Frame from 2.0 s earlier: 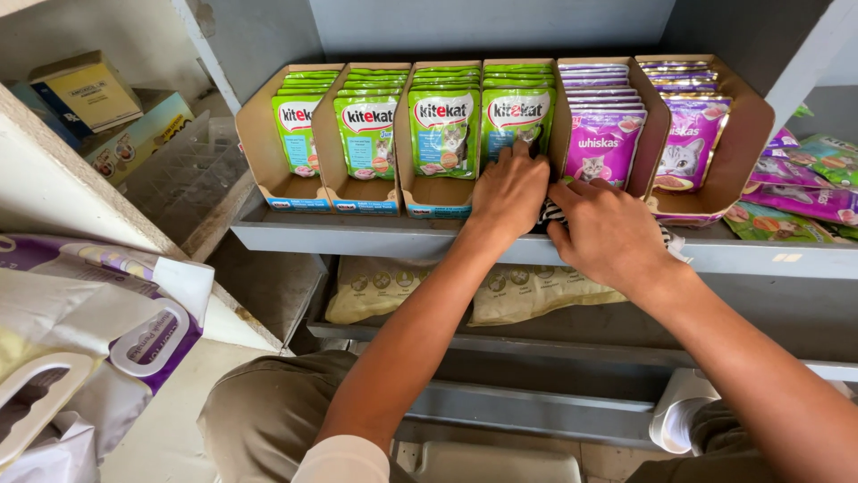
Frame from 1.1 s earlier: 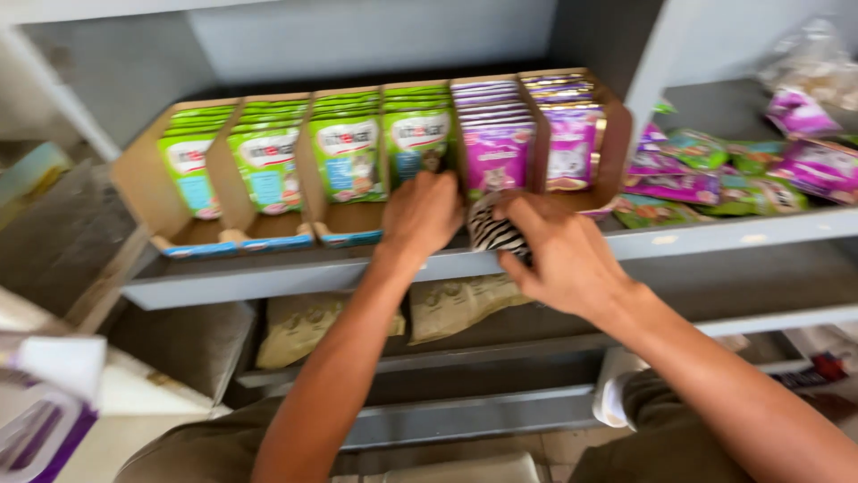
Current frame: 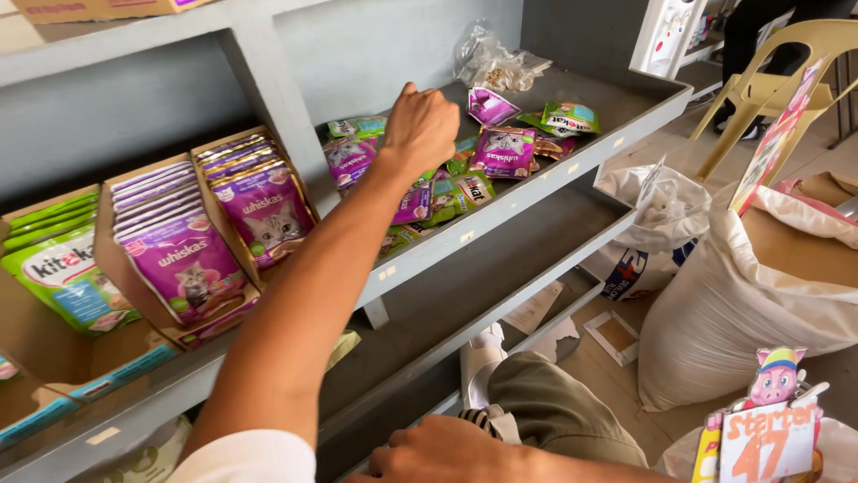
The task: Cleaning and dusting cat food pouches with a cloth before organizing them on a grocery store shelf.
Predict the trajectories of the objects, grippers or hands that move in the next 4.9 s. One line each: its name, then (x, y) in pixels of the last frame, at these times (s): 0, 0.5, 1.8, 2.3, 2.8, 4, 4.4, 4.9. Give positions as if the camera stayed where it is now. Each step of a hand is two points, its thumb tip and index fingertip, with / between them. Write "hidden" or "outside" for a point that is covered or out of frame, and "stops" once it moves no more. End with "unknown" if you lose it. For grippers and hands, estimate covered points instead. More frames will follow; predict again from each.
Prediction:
purple Whiskas cat food pouch: (503, 152) (489, 143) (532, 167) (452, 183) (490, 165) (494, 179) stops
black and white striped cloth: (485, 427) (497, 445) (553, 266) (625, 187) (509, 185) (493, 187) (483, 201) (494, 191)
left hand: (430, 120)/(431, 138) (474, 139)/(456, 134) (431, 191)/(482, 138) (418, 161)/(479, 136) (414, 170)/(491, 150) (396, 191)/(478, 159) (399, 193)/(472, 163) (410, 190)/(482, 156)
right hand: outside/(360, 474) outside/(400, 467) (561, 223)/(549, 214) (653, 165)/(651, 136) (479, 242)/(484, 174) (463, 236)/(463, 169) (458, 249)/(449, 184) (470, 236)/(472, 166)

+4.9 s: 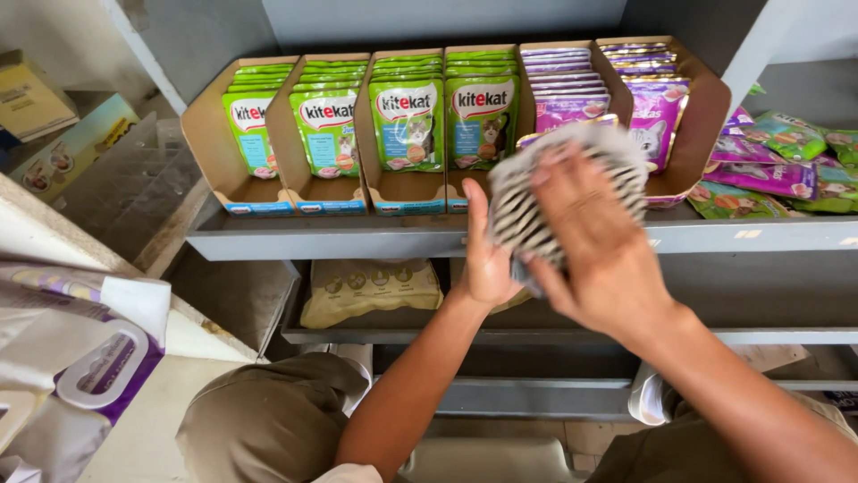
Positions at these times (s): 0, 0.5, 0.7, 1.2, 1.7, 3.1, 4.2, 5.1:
purple Whiskas cat food pouch: (568, 182) (561, 192) (567, 184) (552, 169) (557, 195) (531, 166) (552, 179) (544, 174)
black and white striped cloth: (563, 197) (576, 189) (553, 212) (565, 207) (583, 181) (534, 222) (541, 217) (538, 214)
left hand: (463, 187)/(547, 156) (449, 184)/(552, 154) (465, 184)/(543, 168) (447, 178)/(544, 151) (448, 186)/(551, 151) (443, 174)/(514, 153) (444, 184)/(534, 166) (435, 178)/(528, 167)
right hand: (529, 244)/(541, 169) (531, 232)/(549, 156) (523, 258)/(524, 188) (531, 241)/(558, 171) (545, 231)/(562, 152) (521, 265)/(522, 196) (521, 268)/(515, 186) (527, 261)/(523, 185)

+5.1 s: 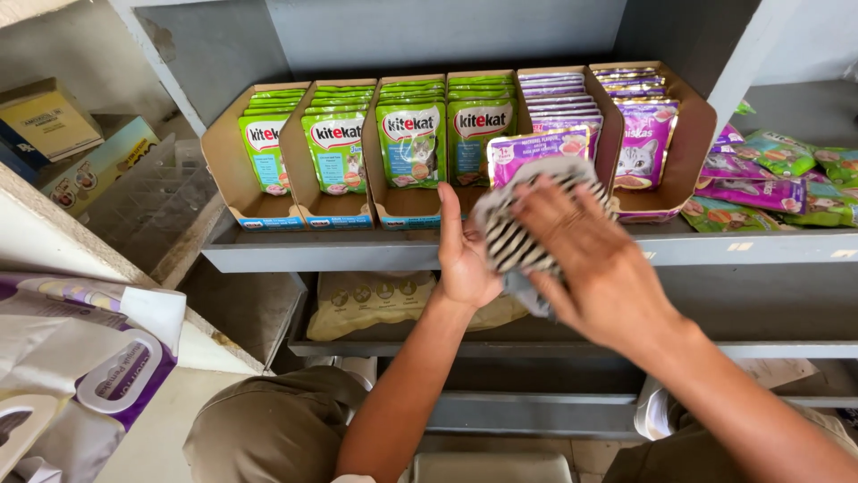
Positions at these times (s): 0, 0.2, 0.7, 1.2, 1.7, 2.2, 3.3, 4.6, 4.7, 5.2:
purple Whiskas cat food pouch: (544, 188) (550, 198) (556, 204) (532, 188) (542, 192) (525, 188) (547, 197) (521, 183) (520, 182) (462, 169)
black and white striped cloth: (539, 225) (571, 205) (562, 200) (537, 226) (535, 231) (537, 238) (556, 209) (539, 232) (530, 227) (571, 193)
left hand: (442, 192)/(529, 182) (449, 191)/(539, 171) (464, 195)/(555, 180) (429, 194)/(527, 179) (443, 196)/(528, 188) (432, 191)/(512, 167) (451, 188)/(539, 173) (472, 189)/(524, 171) (479, 190)/(523, 169) (428, 163)/(483, 117)
right hand: (530, 270)/(524, 199) (537, 253)/(547, 178) (536, 251)/(536, 174) (521, 280)/(505, 215) (520, 279)/(505, 210) (522, 272)/(526, 203) (535, 257)/(535, 180) (520, 283)/(500, 213) (521, 281)/(503, 213) (569, 245)/(557, 180)

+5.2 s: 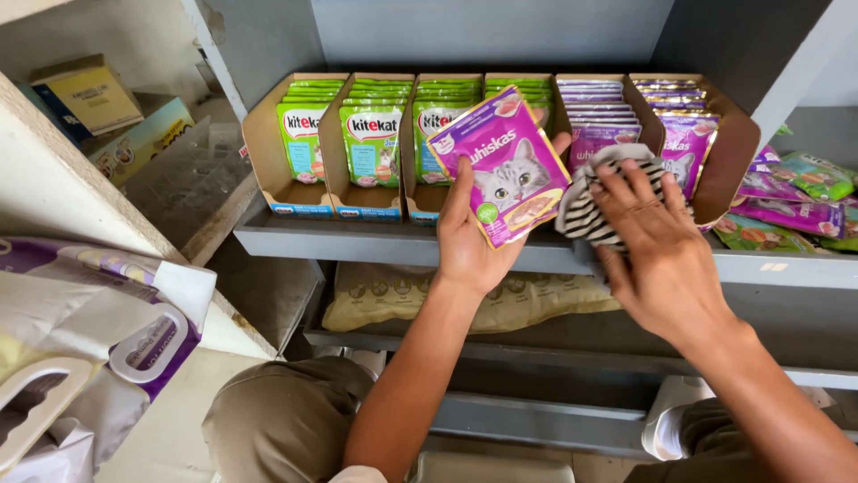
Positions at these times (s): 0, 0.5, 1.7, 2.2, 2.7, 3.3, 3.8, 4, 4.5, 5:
purple Whiskas cat food pouch: (500, 168) (505, 167) (516, 165) (512, 167) (530, 170) (549, 175) (526, 167) (517, 166) stops
black and white striped cloth: (610, 199) (588, 221) (590, 220) (567, 232) (552, 249) (561, 246) (588, 223) (581, 236) (578, 238) (559, 252)
left hand: (469, 158)/(525, 117) (463, 164)/(526, 117) (481, 169)/(548, 141) (474, 162)/(545, 125) (482, 170)/(531, 144) (482, 181)/(549, 171) (489, 179)/(524, 155) (476, 177)/(520, 151) (472, 173)/(520, 148) (467, 178)/(509, 152)
right hand: (603, 251)/(597, 184) (562, 281)/(557, 211) (569, 283)/(557, 214) (568, 285)/(544, 220) (558, 296)/(523, 238) (553, 298)/(526, 230) (567, 281)/(556, 213) (563, 291)/(550, 226) (563, 282)/(555, 216) (555, 298)/(543, 232)

